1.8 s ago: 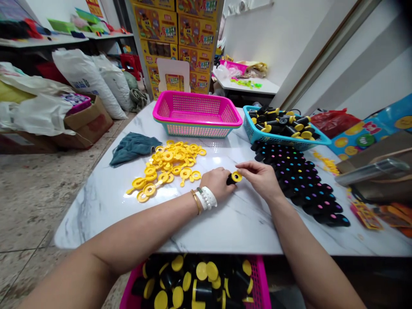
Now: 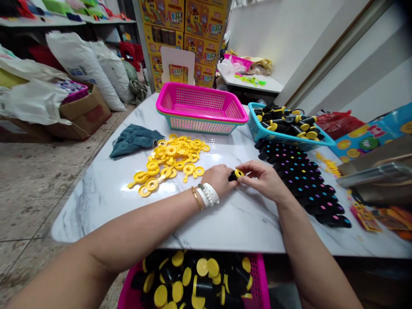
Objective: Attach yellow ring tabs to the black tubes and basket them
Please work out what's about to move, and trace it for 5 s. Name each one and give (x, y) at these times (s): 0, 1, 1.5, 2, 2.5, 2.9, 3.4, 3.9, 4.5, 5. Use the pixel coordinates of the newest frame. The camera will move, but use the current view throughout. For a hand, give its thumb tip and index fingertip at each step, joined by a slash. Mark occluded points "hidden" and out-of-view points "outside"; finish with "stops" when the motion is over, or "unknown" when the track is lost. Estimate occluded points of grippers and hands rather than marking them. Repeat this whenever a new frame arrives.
black tube with yellow base: (232, 177) (235, 178) (235, 179) (236, 177) (238, 179) (239, 181) (239, 178) (240, 178) (246, 188) (281, 302)
left hand: (238, 181)/(232, 178) (242, 167)/(232, 183) (239, 172)/(234, 183) (236, 180)/(241, 180) (239, 173)/(243, 179) (243, 171)/(245, 181) (241, 167)/(243, 180) (241, 168)/(243, 181) (237, 162)/(240, 170) (239, 171)/(235, 177)
right hand: (240, 177)/(238, 169) (239, 178)/(235, 172) (238, 178)/(235, 172) (240, 175)/(234, 168) (241, 181)/(236, 170) (241, 181)/(236, 172) (254, 182)/(249, 177) (242, 174)/(242, 169) (243, 196)/(247, 188) outside/(269, 284)

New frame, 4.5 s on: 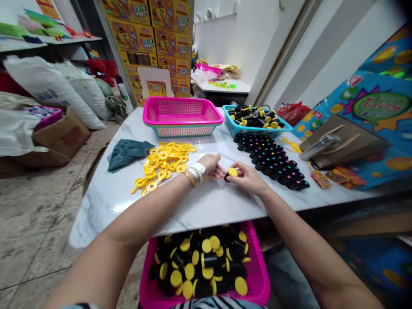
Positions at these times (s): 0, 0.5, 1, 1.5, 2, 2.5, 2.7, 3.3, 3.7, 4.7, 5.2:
black tube with yellow base: (230, 176) (264, 247) (268, 244) (248, 262) (241, 265) (243, 281) (244, 293) hidden hidden hidden hidden
yellow ring tab: hidden hidden (203, 182) (203, 182) (203, 182) (203, 182) (203, 182) (204, 181) (204, 185) (262, 207) (272, 194)
left hand: (220, 158)/(225, 164) (220, 162)/(219, 168) (220, 196)/(218, 188) (263, 305)/(262, 239) (252, 292)/(249, 242) outside/(263, 271) outside/(261, 283) (206, 187)/(205, 190) (202, 186)/(201, 185) (266, 172)/(258, 165) (258, 191)/(257, 183)
right hand: (228, 183)/(231, 176) (270, 259)/(256, 239) (278, 255)/(256, 236) (256, 268)/(239, 261) (241, 258)/(230, 259) (246, 282)/(231, 279) (251, 299)/(232, 295) (244, 223)/(241, 224) (226, 197)/(223, 178) (265, 210)/(260, 204) (271, 188)/(273, 188)

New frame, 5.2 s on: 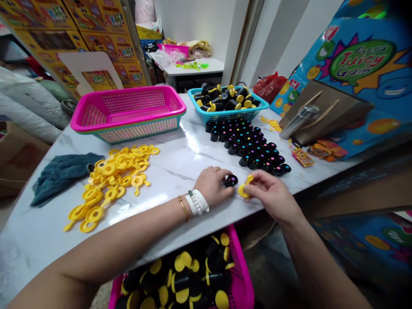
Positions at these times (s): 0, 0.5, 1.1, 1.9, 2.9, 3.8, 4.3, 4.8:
yellow ring tab: (245, 191) (233, 185) (234, 184) (233, 190) hidden hidden hidden hidden
black tube with yellow base: (230, 180) (227, 187) (233, 190) (233, 193) (214, 230) hidden hidden hidden
yellow ring tab: (138, 179) (138, 179) (138, 179) (138, 179) hidden (247, 198) (245, 191) (223, 193)
black tube with yellow base: hidden hidden hidden hidden hidden hidden (232, 173) (215, 195)
left hand: (231, 188)/(230, 178) (233, 191)/(231, 189) (235, 184)/(238, 189) (230, 177)/(239, 195) (142, 191)/(135, 186) (242, 178)/(235, 167) (234, 180)/(231, 173) (221, 201)/(219, 192)
right hand: (241, 186)/(245, 184) (233, 177)/(241, 182) (234, 178)/(238, 179) (234, 186)/(232, 186) (210, 228)/(207, 225) (251, 200)/(246, 196) (248, 190)/(250, 192) (220, 193)/(226, 189)

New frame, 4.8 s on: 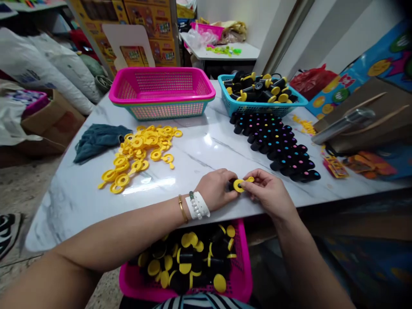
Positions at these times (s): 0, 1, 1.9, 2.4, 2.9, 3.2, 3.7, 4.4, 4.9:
black tube with yellow base: (232, 185) (239, 188) (229, 246) hidden hidden hidden hidden hidden hidden
yellow ring tab: hidden hidden hidden hidden (241, 230) (274, 218) (280, 208) (258, 188) (255, 184)
left hand: (237, 191)/(237, 183) (241, 194)/(241, 190) (194, 211)/(189, 194) (143, 181)/(143, 182) (258, 246)/(250, 203) (275, 205)/(269, 191) (279, 169)/(269, 161) (251, 193)/(244, 187) (253, 194)/(246, 187)
right hand: (239, 183)/(245, 181) (250, 179)/(243, 180) (223, 248)/(223, 229) unknown

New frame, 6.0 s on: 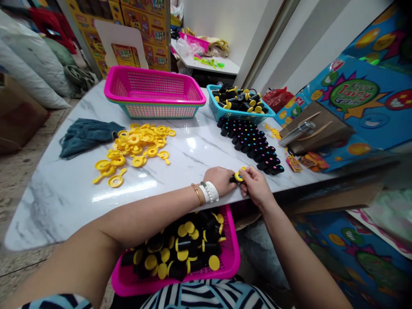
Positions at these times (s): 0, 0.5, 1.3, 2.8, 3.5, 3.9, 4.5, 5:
yellow ring tab: hidden hidden hidden (268, 186) (264, 189) (249, 176) stops
black tube with yellow base: hidden hidden hidden hidden (262, 165) (240, 176) (247, 181) (245, 178)
left hand: (236, 185)/(234, 179) (241, 183)/(231, 179) (239, 184)/(233, 179) (265, 179)/(261, 176) (263, 169)/(256, 163) (245, 182)/(244, 175) (253, 175)/(251, 182) (246, 169)/(250, 178)
right hand: (240, 170)/(245, 176) (234, 173)/(239, 176) (237, 175)/(239, 172) (273, 184)/(268, 184) (265, 196)/(258, 187) (255, 172)/(249, 173) (249, 170)/(249, 175) (257, 168)/(250, 175)

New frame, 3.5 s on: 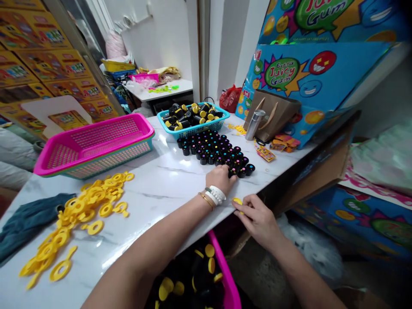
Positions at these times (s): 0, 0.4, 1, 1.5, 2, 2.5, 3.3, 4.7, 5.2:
yellow ring tab: (238, 202) (216, 196) (217, 194) (216, 192) (214, 195) hidden hidden hidden hidden
black tube with yellow base: (232, 173) (210, 197) (217, 200) (215, 198) (213, 198) (218, 202) (181, 275) hidden hidden
yellow ring tab: (61, 270) (61, 270) (61, 270) (61, 270) (61, 270) (61, 270) (60, 278) (230, 182) (193, 190)
black tube with pink dot: hidden hidden hidden hidden hidden hidden hidden (217, 183) (167, 197)
black tube with teal dot: hidden hidden hidden hidden hidden hidden hidden (224, 184) (183, 198)
left hand: (233, 177)/(227, 173) (215, 202)/(215, 194) (219, 192)/(223, 199) (212, 188)/(221, 195) (212, 185)/(219, 198) unknown
right hand: (241, 210)/(231, 203) (218, 190)/(216, 191) (212, 190)/(217, 193) (221, 183)/(219, 191) (209, 194)/(216, 192) (211, 198)/(212, 196) (175, 286)/(175, 264) (228, 178)/(231, 181) (190, 185)/(192, 189)

